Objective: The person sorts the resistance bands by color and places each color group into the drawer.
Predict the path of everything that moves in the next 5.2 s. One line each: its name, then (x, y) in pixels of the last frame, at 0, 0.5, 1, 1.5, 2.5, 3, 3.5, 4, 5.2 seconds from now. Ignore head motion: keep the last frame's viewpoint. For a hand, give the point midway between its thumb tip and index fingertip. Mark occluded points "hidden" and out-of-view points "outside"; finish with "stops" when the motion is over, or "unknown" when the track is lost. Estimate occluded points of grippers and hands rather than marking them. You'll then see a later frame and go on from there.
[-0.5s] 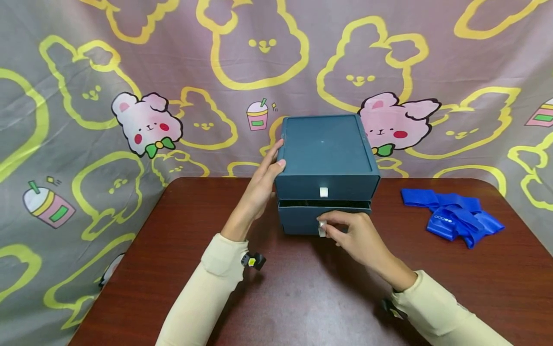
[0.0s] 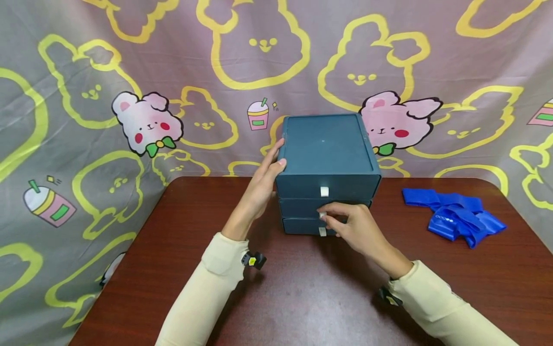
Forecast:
teal bottom drawer: (314, 227) (314, 227) (314, 227) (318, 227) (318, 229) (323, 239) (324, 248) stops
right hand: (319, 216) (323, 218) (330, 227) (325, 232) (320, 241) (320, 262) (319, 281) (320, 285) (382, 229)

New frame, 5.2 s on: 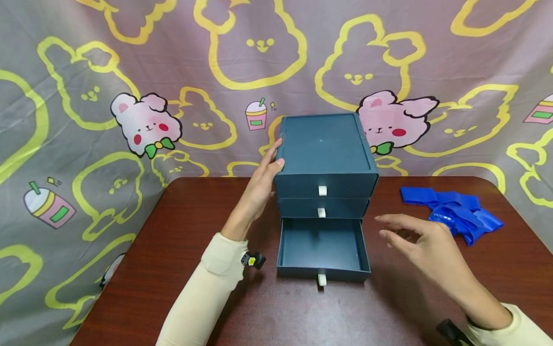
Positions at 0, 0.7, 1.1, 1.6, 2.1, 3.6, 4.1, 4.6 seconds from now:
blue resistance band: (433, 197) (433, 197) (433, 197) (433, 197) (433, 197) (411, 194) stops
right hand: (380, 227) (443, 182) (463, 180) (461, 183) (441, 184) (410, 192) (410, 193) (410, 187)

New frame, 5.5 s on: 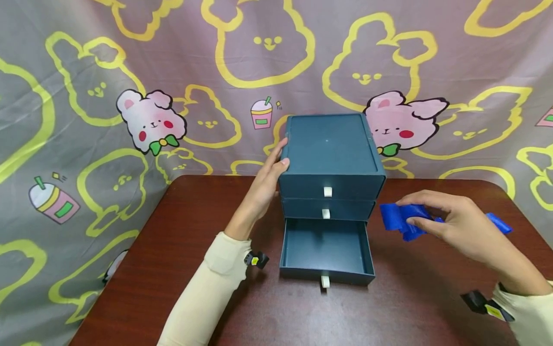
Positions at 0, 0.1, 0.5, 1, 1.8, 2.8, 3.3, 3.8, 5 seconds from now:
blue resistance band: (405, 219) (399, 223) (357, 238) (315, 248) (322, 253) (330, 255) stops
blue resistance band: (499, 223) (499, 223) (499, 223) (499, 223) (499, 223) (499, 223) (499, 223) (499, 223) (473, 225)
right hand: (404, 212) (396, 217) (353, 234) (307, 243) (320, 246) (374, 229) (418, 213) (447, 200) (457, 215)

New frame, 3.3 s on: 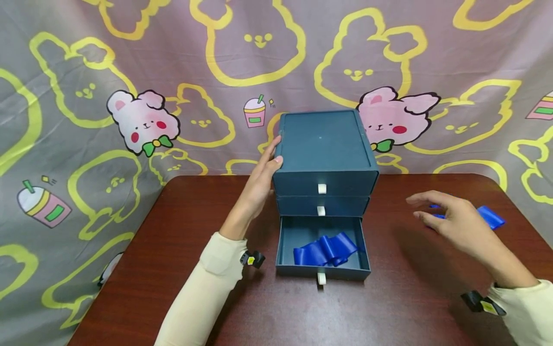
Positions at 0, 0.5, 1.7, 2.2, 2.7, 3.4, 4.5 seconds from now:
blue resistance band: (488, 217) (488, 217) (462, 218) (464, 221) (467, 212) (474, 194) (431, 204)
right hand: (411, 209) (441, 195) (451, 210) (462, 205) (476, 193) (487, 162) (449, 149)

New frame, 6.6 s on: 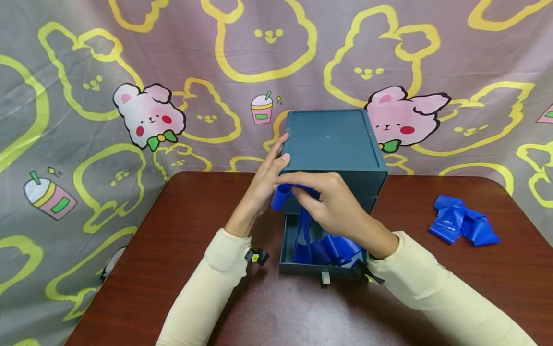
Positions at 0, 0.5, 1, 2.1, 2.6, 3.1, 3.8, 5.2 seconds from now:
blue resistance band: (303, 219) (305, 228) (318, 244) (306, 255) (316, 252) stops
right hand: (283, 184) (290, 196) (309, 218) (318, 251) (338, 243) (391, 233) (444, 208) (458, 207)

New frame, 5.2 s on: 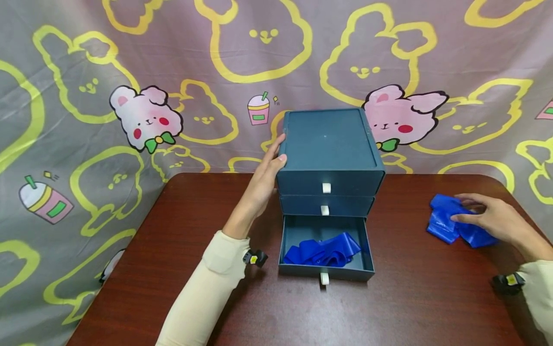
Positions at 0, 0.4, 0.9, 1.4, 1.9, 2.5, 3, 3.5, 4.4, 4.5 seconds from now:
blue resistance band with white logo: (455, 220) (451, 220) (452, 221) (449, 222) (448, 219) (445, 216) (426, 224) (376, 232) (313, 241) (313, 242)
right hand: (458, 206) (447, 207) (446, 207) (449, 206) (447, 201) (442, 197) (425, 204) (376, 214) (309, 227) (308, 229)

